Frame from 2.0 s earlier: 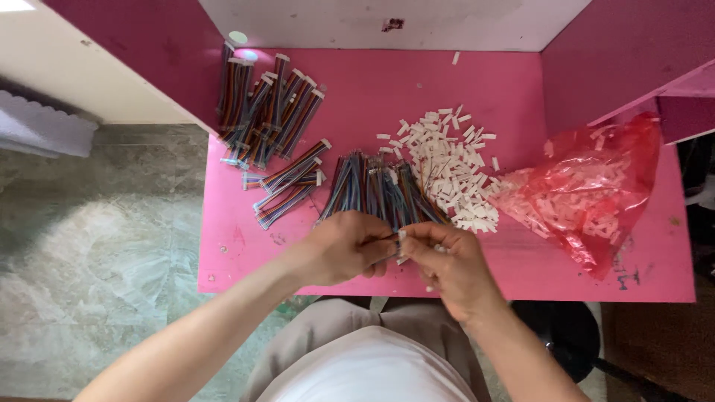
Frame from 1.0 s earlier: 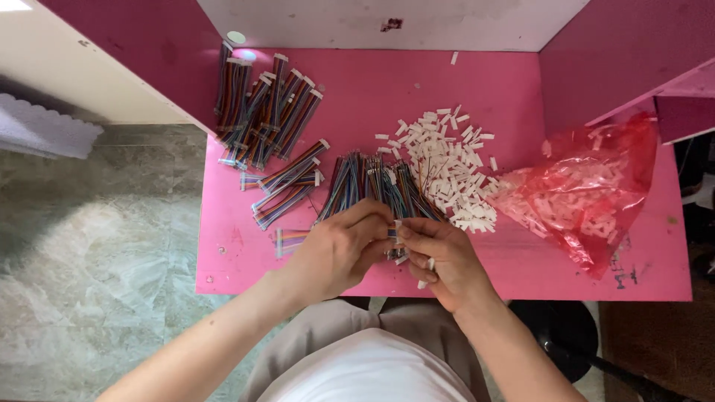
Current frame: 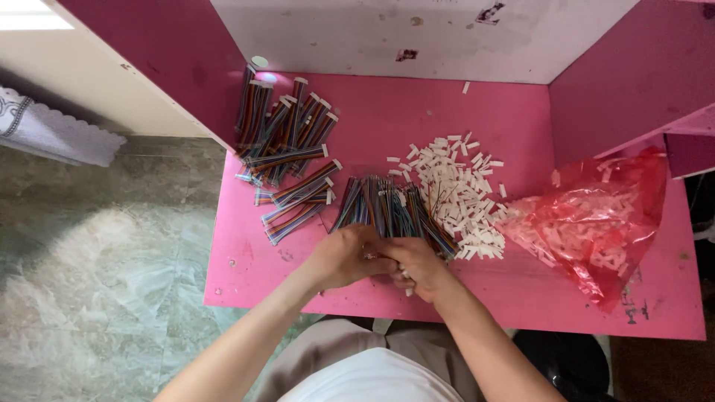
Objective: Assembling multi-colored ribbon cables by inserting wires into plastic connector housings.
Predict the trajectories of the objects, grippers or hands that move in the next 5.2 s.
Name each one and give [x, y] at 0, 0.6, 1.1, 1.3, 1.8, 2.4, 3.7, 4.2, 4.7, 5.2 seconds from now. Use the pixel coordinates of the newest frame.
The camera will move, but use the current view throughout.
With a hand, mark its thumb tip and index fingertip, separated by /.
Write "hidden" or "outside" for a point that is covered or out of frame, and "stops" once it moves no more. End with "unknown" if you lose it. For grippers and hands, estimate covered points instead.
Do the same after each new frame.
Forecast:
rainbow ribbon cable: [378, 210] [378, 200] [376, 234] [373, 269] [370, 285] [368, 283] [355, 282] [359, 266] [345, 263] [343, 262]
white plastic connector housing: hidden hidden hidden hidden hidden hidden [417, 236] [414, 243] [409, 251] [412, 251]
handful of white connector housings: [406, 276] [421, 294] [428, 287] [431, 285] [438, 277] [444, 281] [422, 261] [427, 267] [443, 270] [445, 271]
left hand: [390, 265]/[375, 257] [383, 207]/[394, 208] [359, 187]/[371, 189] [395, 225]/[404, 226] [414, 250]/[401, 264] [409, 246]/[404, 253] [388, 253]/[393, 256] [397, 248]/[403, 248] [390, 258]/[396, 262] [392, 261]/[396, 264]
right hand: [382, 245]/[382, 254] [401, 266]/[386, 268] [393, 298]/[384, 309] [422, 265]/[407, 263] [413, 219]/[414, 241] [424, 218]/[422, 255] [423, 234]/[415, 226] [415, 239]/[411, 236] [422, 255]/[406, 240] [425, 255]/[409, 239]

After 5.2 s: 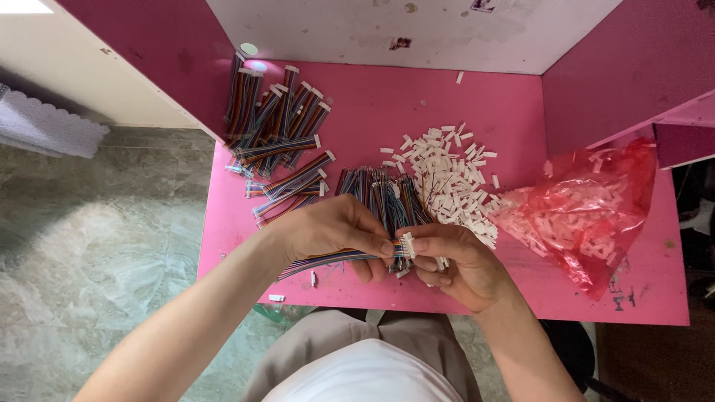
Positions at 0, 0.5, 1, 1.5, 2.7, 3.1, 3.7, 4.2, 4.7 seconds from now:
rainbow ribbon cable: [338, 256] [345, 256] [343, 259] [348, 262] [377, 241] [343, 223] [297, 198] stops
white plastic connector housing: [408, 245] [407, 245] [405, 251] [404, 244] [395, 244] [366, 215] [328, 177] stops
handful of white connector housings: [441, 264] [445, 268] [444, 247] [440, 247] [428, 246] [418, 256] [408, 266] hidden hidden
left hand: [388, 254]/[392, 257] [386, 256]/[390, 257] [385, 257]/[387, 260] [394, 254]/[391, 259] [380, 253]/[376, 268] [338, 206]/[341, 208] [360, 232]/[352, 238] [369, 245]/[359, 243] [385, 243]/[391, 240]
right hand: [421, 249]/[405, 232] [420, 251]/[407, 234] [415, 257]/[406, 238] [405, 250]/[403, 236] [396, 251]/[393, 242] [419, 232]/[414, 228] [395, 235]/[387, 242] [372, 234]/[370, 251] [396, 251]/[394, 258]

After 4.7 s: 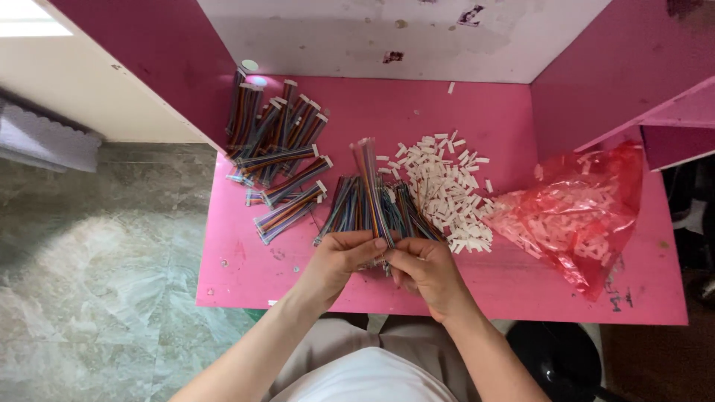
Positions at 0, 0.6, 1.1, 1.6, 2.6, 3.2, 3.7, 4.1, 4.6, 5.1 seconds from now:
rainbow ribbon cable: [373, 201] [371, 232] [383, 275] [371, 271] [377, 278] [357, 265] [339, 269] stops
white plastic connector housing: hidden hidden hidden hidden [420, 210] [412, 233] [406, 252] [403, 254] stops
handful of white connector housings: hidden hidden hidden [419, 253] [426, 243] [434, 272] [434, 271] [435, 273] [437, 263] [436, 257]
left hand: [379, 248]/[385, 244] [355, 181]/[368, 175] [414, 241]/[403, 258] [404, 240]/[410, 246] [401, 255]/[407, 256] [398, 252]/[400, 251] [387, 271]/[390, 272] stops
right hand: [390, 255]/[389, 262] [392, 288]/[385, 295] [422, 220]/[406, 215] [420, 218]/[411, 221] [422, 219]/[407, 208] [421, 244]/[399, 241] [417, 253]/[403, 241] [415, 254]/[401, 242] [409, 256]/[399, 246] [407, 260]/[400, 254]

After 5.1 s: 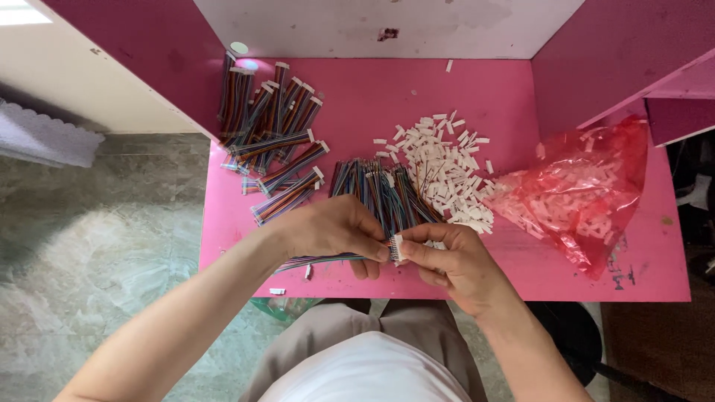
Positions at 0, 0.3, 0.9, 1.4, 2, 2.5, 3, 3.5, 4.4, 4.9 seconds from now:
rainbow ribbon cable: [333, 258] [337, 264] [375, 247] [380, 229] [383, 226] [376, 230] [303, 169] [284, 167] stops
rainbow ribbon cable: hidden hidden hidden hidden hidden hidden hidden hidden [395, 195] [384, 214]
white plastic connector housing: [398, 247] [399, 238] [395, 242] [404, 229] [400, 225] [398, 229] [327, 153] [320, 141] stops
handful of white connector housings: [436, 246] [433, 245] [429, 248] [435, 245] [432, 238] [430, 239] [438, 247] [386, 260] hidden hidden
left hand: [383, 259]/[384, 262] [391, 249]/[389, 260] [382, 253]/[384, 262] [385, 240]/[376, 253] [389, 239]/[383, 255] [380, 247]/[374, 257] [330, 170]/[322, 162] [349, 226]/[339, 231] [398, 225]/[410, 228] [378, 189]/[391, 187]
right hand: [406, 249]/[399, 244] [401, 245]/[396, 238] [395, 251]/[390, 242] [408, 234]/[402, 224] [403, 234]/[401, 225] [400, 232]/[396, 226] [432, 212]/[421, 220] [373, 227]/[365, 243] [398, 265]/[391, 268] [395, 274]/[393, 285]

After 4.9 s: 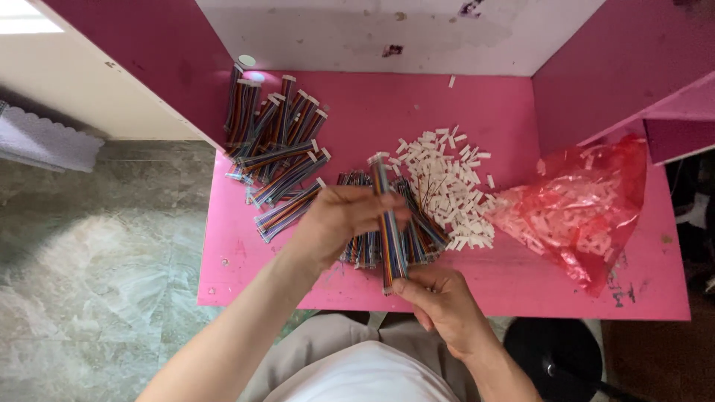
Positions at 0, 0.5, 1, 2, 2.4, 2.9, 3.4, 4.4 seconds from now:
rainbow ribbon cable: [389, 227] [383, 276] [380, 295] [371, 290] [365, 292] [365, 292] [358, 282] [346, 293]
left hand: [384, 203]/[397, 201] [414, 245]/[416, 252] [417, 260]/[415, 266] [407, 260]/[408, 260] [406, 255]/[403, 261] [406, 261]/[406, 262] [399, 246]/[403, 248] [397, 297]/[398, 297]
right hand: [398, 287]/[396, 297] [440, 238]/[419, 225] [426, 224]/[428, 256] [425, 227]/[438, 274] [431, 222]/[426, 281] [429, 232]/[421, 261] [421, 219]/[417, 276] [418, 270]/[404, 271]

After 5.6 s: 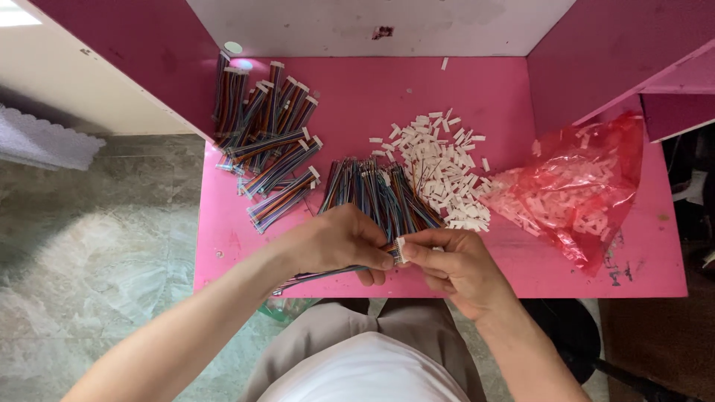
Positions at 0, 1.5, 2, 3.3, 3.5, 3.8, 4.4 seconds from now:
rainbow ribbon cable: [338, 270] [377, 236] [279, 184] stops
white plastic connector housing: [401, 249] [397, 237] [308, 163] stops
handful of white connector housings: [437, 250] [431, 244] [453, 252] [411, 257] [412, 261] [408, 262] [390, 275]
left hand: [386, 265]/[383, 268] [386, 248]/[373, 262] [274, 267]/[275, 217] [359, 228]/[357, 229] [366, 253]/[367, 228] [357, 249]/[359, 241] [354, 250]/[345, 253]
right hand: [410, 251]/[402, 240] [399, 241]/[396, 233] [440, 215]/[430, 218] [398, 223]/[394, 245] [394, 228]/[385, 234] [393, 232]/[385, 238] [371, 251]/[369, 253]

